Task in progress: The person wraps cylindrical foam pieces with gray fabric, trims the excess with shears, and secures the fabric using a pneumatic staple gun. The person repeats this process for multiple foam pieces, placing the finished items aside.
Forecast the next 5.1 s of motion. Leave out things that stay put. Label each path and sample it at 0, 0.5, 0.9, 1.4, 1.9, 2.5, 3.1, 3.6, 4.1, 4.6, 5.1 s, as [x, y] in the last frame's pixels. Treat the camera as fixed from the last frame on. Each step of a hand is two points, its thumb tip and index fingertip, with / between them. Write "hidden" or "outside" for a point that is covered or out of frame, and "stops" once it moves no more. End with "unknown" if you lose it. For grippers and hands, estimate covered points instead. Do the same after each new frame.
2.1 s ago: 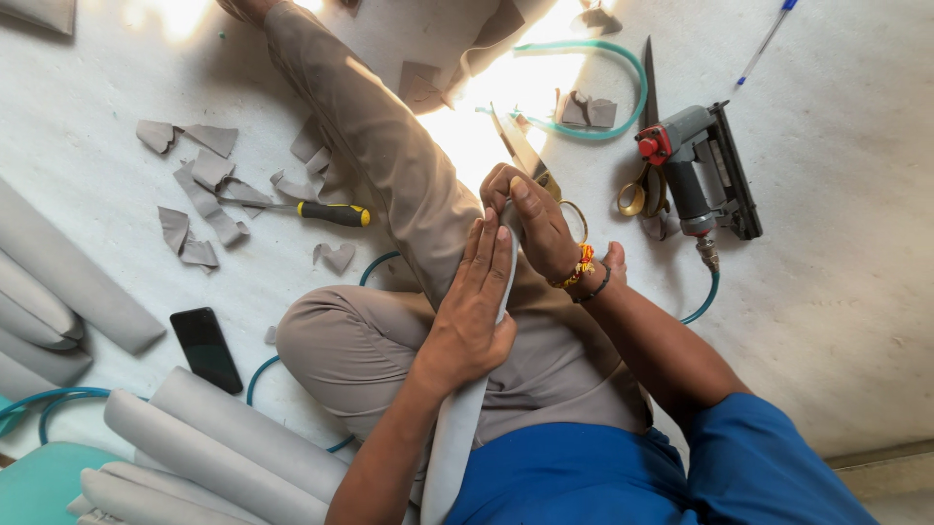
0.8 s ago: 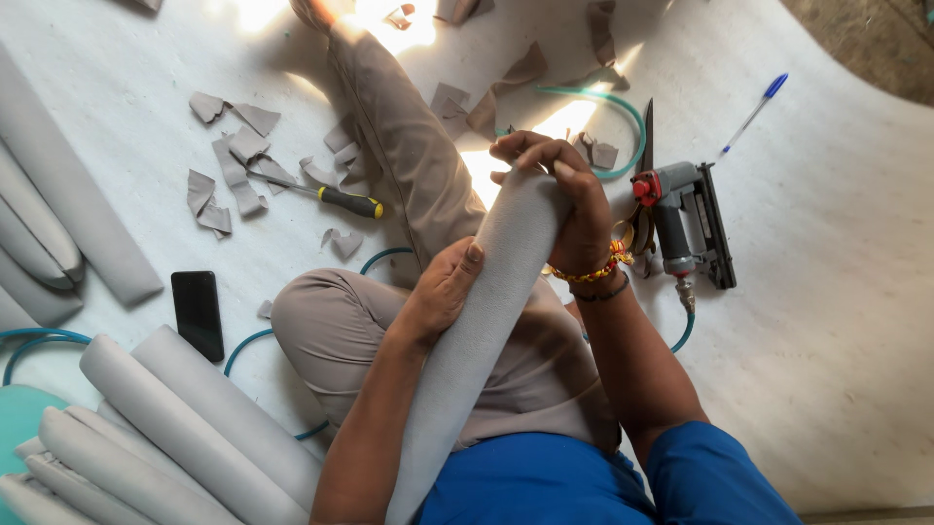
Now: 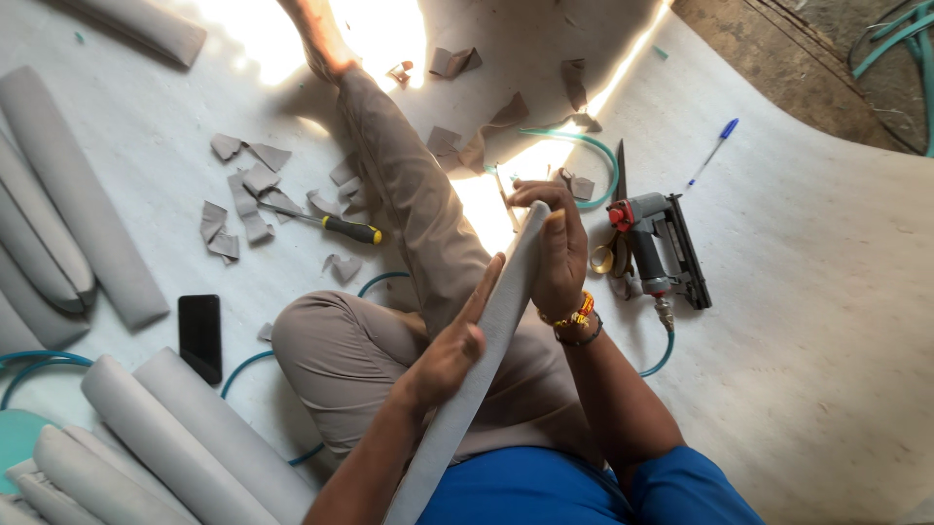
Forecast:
gray fabric-wrapped foam strip: [474, 372] [512, 376] [485, 366] [492, 359] [486, 341] [321, 262] [416, 300] [461, 276] [467, 271] [467, 269] [459, 270]
left hand: [475, 329]/[496, 261] [536, 408]/[524, 278] [522, 354]/[511, 271] [520, 373]/[496, 267] [476, 329]/[474, 264] [279, 192]/[197, 118] [280, 436]/[315, 351] [463, 439]/[428, 342] [468, 426]/[432, 328] [470, 408]/[437, 317] [430, 308]/[437, 269]
right hand: [560, 215]/[524, 200] [635, 223]/[569, 251] [610, 222]/[543, 221] [581, 246]/[525, 206] [554, 262]/[534, 202] [432, 343]/[416, 240] [544, 198]/[510, 179] [490, 167]/[512, 128] [494, 151]/[488, 148] [492, 157]/[494, 156] [453, 166]/[481, 139]

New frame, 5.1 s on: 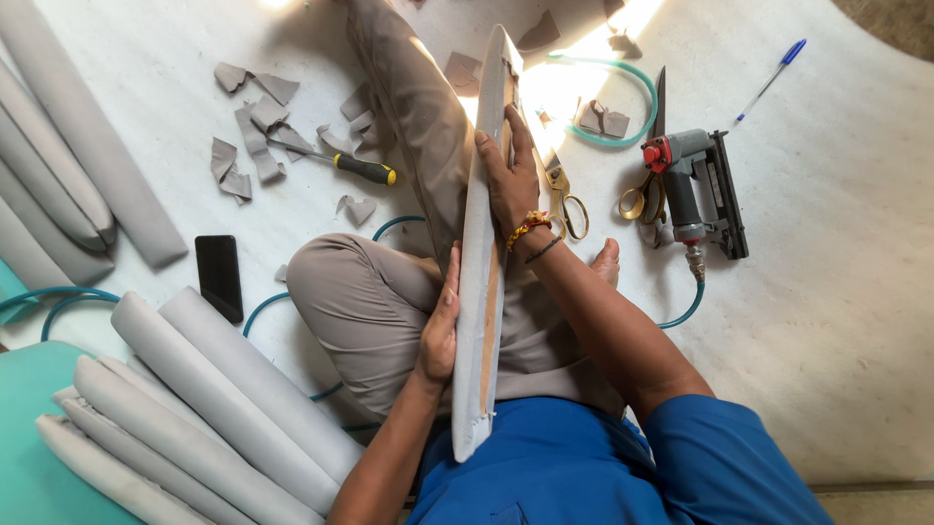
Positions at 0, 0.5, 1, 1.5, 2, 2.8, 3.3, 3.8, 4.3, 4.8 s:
gray fabric-wrapped foam strip: [482, 248] [486, 223] [485, 216] [490, 207] [491, 199] [485, 206] stops
pneumatic staple gun: [693, 190] [693, 190] [693, 190] [693, 190] [693, 190] [703, 207] [591, 281] [617, 272] [600, 283] [596, 301]
left hand: [451, 289]/[458, 246] [475, 299]/[465, 246] [466, 265]/[461, 218] [488, 286]/[483, 226] [483, 287]/[491, 224] [491, 289]/[497, 237] [489, 291]/[496, 260] [486, 280]/[452, 225] [487, 283]/[447, 240] [477, 317]/[453, 261]
right hand: [481, 132]/[511, 101] [483, 132]/[511, 101] [482, 127]/[511, 94] [486, 118]/[517, 84] [550, 137]/[566, 119] [673, 246]/[675, 219] [594, 306]/[589, 284] [609, 306]/[612, 290] [604, 316]/[594, 291] [595, 324]/[589, 303]

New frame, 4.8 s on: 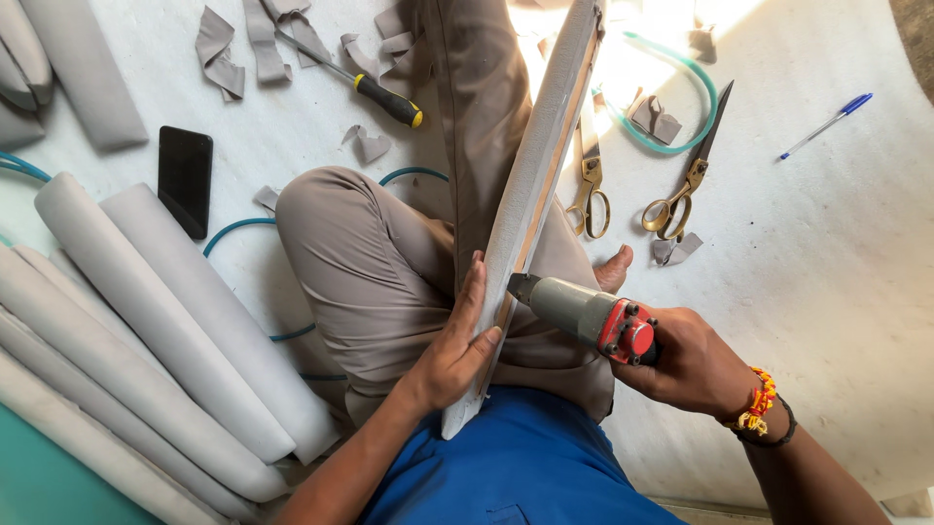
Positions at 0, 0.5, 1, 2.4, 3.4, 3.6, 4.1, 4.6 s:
gray fabric-wrapped foam strip: [525, 211] [522, 205] [522, 204] [514, 203] [510, 201] [506, 195] [505, 192] [517, 242]
pneumatic staple gun: [590, 315] [611, 313] [601, 305] [571, 340] [588, 325] [580, 343] [563, 349] [738, 220]
left hand: [491, 328]/[479, 262] [489, 332]/[509, 279] [487, 330]/[508, 276] [481, 368]/[462, 306] [475, 366]/[479, 315] [474, 360]/[429, 302] [474, 359]/[434, 301] [445, 354]/[434, 306]
right hand: [614, 366]/[613, 344] [620, 372]/[620, 354] [620, 362]/[624, 347] [598, 388]/[603, 368] [604, 382]/[607, 366] [600, 401]/[594, 374] [597, 391]/[582, 355] [753, 213]/[749, 213]

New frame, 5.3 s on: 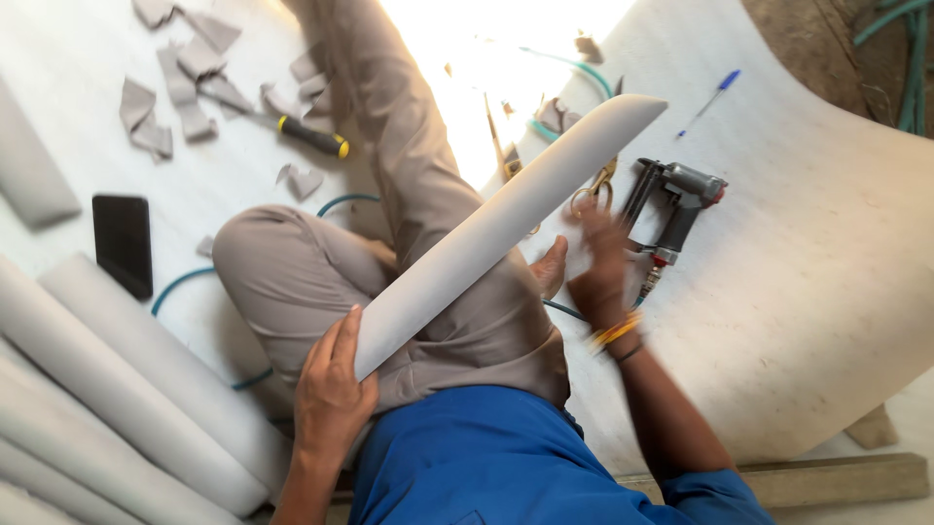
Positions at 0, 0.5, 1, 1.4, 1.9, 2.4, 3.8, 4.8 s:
gray fabric-wrapped foam strip: [493, 233] [474, 244] [443, 236] [383, 268] [386, 237] [459, 142] [19, 271] [62, 233]
left hand: [365, 363]/[353, 305] [353, 346]/[350, 282] [228, 283]/[225, 285] [48, 381]/[127, 377] [176, 307]/[178, 295] [328, 296]/[302, 261] unknown
right hand: [567, 250]/[577, 214] [605, 156]/[598, 141] [664, 136]/[632, 146] [623, 108]/[589, 142] [566, 109]/[550, 132] [529, 71]/[554, 18] [123, 408]/outside [314, 338]/[284, 246]

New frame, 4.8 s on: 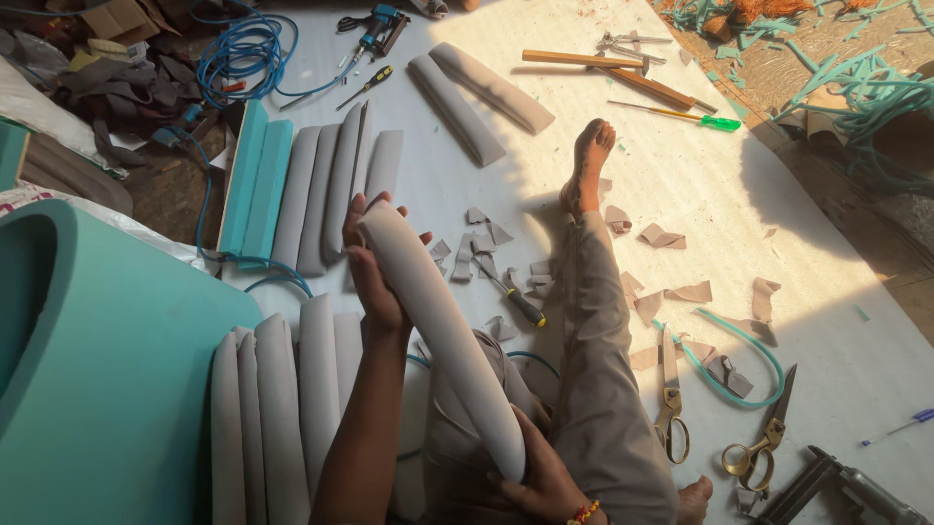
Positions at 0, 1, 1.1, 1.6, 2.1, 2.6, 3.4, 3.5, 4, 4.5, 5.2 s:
gray fabric-wrapped foam strip: [444, 332] [453, 346] [462, 348] [486, 338] [514, 338] [522, 336] [556, 323] [565, 321] [606, 337] [603, 434] [596, 438]
left hand: [356, 264]/[385, 218] [410, 331]/[452, 323] [422, 332]/[470, 324] [448, 341]/[494, 332] [480, 336]/[528, 335] [492, 344]/[535, 339] [556, 343]/[555, 333] [566, 345]/[548, 326] [561, 351]/[597, 304] [603, 464]/[600, 397] [615, 397]/[626, 369]
right hand: [491, 478]/[508, 398] [495, 499]/[489, 431] [498, 467]/[485, 415] [497, 389]/[467, 373] [558, 396]/[511, 387] [577, 382]/[526, 378] [654, 376]/[612, 369] [666, 373]/[626, 367] [784, 358]/[760, 366] [750, 321]/[725, 317] [701, 312]/[685, 331]

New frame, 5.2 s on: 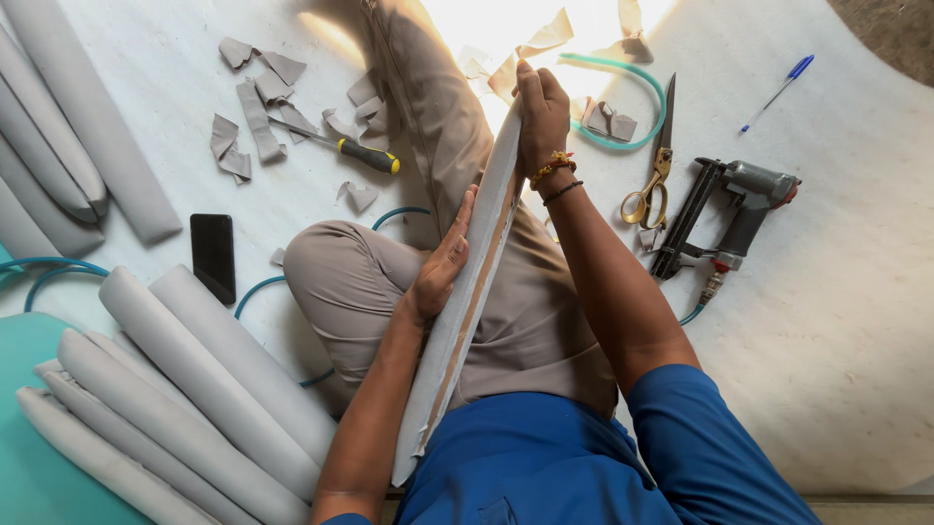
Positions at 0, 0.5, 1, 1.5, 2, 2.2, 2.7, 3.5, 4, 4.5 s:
gray fabric-wrapped foam strip: [470, 277] [476, 275] [473, 271] [472, 263] [473, 278] [472, 286] [481, 279] [458, 205] [436, 180] [445, 184]
pneumatic staple gun: [733, 214] [733, 214] [733, 214] [737, 202] [738, 202] [744, 199] [752, 195] stops
left hand: [466, 238]/[470, 189] [492, 249]/[485, 187] [493, 251]/[501, 197] [485, 254]/[500, 203] [490, 259]/[504, 214] [491, 262]/[507, 218] [514, 266]/[488, 194] [416, 138]/[461, 94] [404, 143]/[443, 98] [457, 158]/[462, 101]
right hand: [528, 66]/[519, 100] [520, 66]/[514, 97] [515, 71]/[516, 93] [743, 205]/[775, 219] [736, 212]/[786, 208] [735, 211]/[785, 197] [648, 126]/[643, 109] [516, 47]/[482, 94] [483, 33]/[462, 97] [491, 43]/[484, 99]

